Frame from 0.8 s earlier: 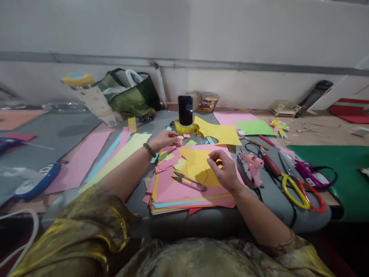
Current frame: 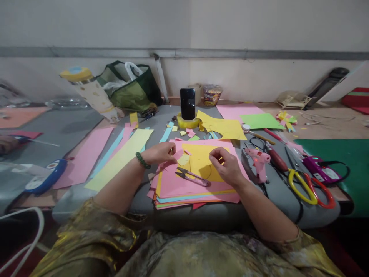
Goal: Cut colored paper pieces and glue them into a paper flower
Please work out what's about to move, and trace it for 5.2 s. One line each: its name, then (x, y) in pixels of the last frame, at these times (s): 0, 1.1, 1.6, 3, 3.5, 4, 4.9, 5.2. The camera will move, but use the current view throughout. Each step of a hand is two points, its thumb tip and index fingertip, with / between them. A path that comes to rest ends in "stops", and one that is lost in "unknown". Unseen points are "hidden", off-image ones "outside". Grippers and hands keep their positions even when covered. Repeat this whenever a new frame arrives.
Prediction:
pink hot glue gun: (259, 160) (259, 160) (259, 156) (232, 175) (249, 174) (272, 155) (258, 158) (258, 158)
small pink paper piece: (178, 154) (207, 163) (209, 171) (208, 172) (210, 169) (199, 148) (204, 155) (208, 156)
thin black thread: (208, 171) hidden hidden hidden (223, 174) (223, 174) hidden hidden
left hand: (177, 162)/(173, 155) (210, 163)/(197, 170) (206, 169)/(202, 174) (204, 169)/(202, 173) (213, 170)/(204, 172) (203, 151)/(194, 154) (208, 156)/(196, 160) (207, 157)/(207, 162)
right hand: (210, 157)/(211, 158) (218, 156)/(219, 160) (252, 160)/(259, 171) (226, 182)/(244, 196) (237, 183)/(228, 175) (256, 155)/(260, 164) (207, 163)/(203, 167) (205, 157)/(211, 162)

